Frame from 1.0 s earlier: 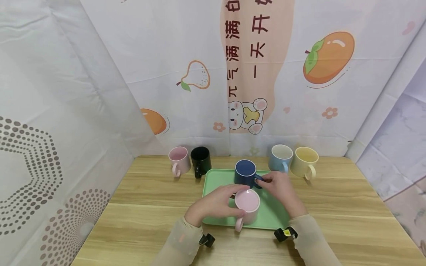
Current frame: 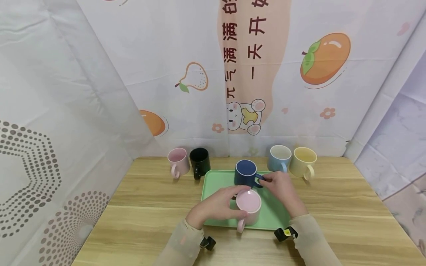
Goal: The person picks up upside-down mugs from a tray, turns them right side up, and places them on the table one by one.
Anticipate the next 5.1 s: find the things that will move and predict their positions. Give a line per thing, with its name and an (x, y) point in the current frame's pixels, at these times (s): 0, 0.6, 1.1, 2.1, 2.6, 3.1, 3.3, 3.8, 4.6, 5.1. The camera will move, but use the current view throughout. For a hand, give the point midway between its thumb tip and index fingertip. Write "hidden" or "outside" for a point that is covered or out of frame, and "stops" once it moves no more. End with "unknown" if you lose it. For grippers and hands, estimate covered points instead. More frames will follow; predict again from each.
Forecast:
dark blue mug: (246, 173) (250, 173) (252, 170) (257, 163) (258, 158) (262, 152) (260, 152) (257, 153) (256, 152) (254, 155)
left hand: (249, 203) (248, 203) (248, 203) (249, 203) (250, 204) (249, 203) (249, 203) (250, 204) (245, 188) (245, 185)
right hand: (260, 184) (265, 180) (269, 173) (272, 165) (270, 165) (264, 167) (261, 169) (257, 173) (254, 173) (249, 175)

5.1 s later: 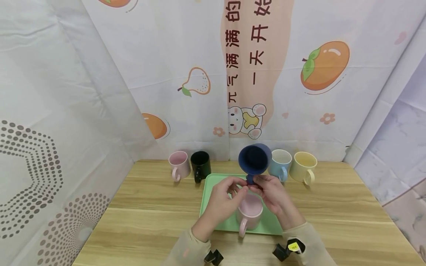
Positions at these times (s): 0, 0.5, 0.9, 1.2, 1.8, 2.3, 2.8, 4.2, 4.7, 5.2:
dark blue mug: (255, 159) (248, 161) (245, 162) (244, 163) (244, 163) (246, 162) (246, 162) (230, 153) (225, 149) (228, 153)
left hand: (247, 189) (244, 186) (244, 186) (245, 187) (244, 186) (245, 186) (244, 185) (229, 173) (224, 165) (225, 166)
right hand: (250, 178) (246, 181) (244, 185) (244, 186) (242, 186) (243, 187) (245, 184) (251, 195) (247, 206) (248, 207)

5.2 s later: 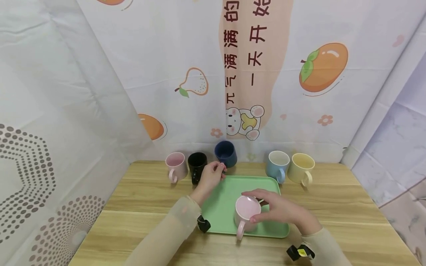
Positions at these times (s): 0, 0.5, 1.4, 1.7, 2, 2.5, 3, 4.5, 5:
left hand: (223, 168) (222, 169) (222, 168) (222, 167) (222, 167) (220, 168) (217, 168) (240, 231) (232, 225)

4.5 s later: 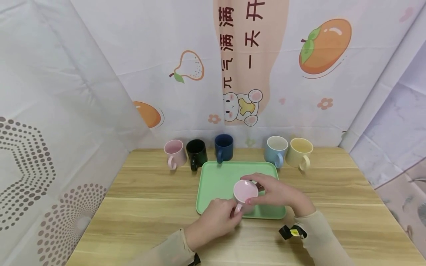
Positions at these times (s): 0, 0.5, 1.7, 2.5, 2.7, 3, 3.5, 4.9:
pink mug: (246, 197) (243, 196) (231, 175) (225, 161) (226, 159) (232, 156) (233, 161) (236, 157)
left hand: (237, 216) (230, 211) (214, 165) (229, 172) (231, 174) (237, 175) (237, 180) (244, 178)
right hand: (243, 192) (244, 193) (247, 175) (243, 177) (242, 176) (238, 179) (236, 182) (240, 178)

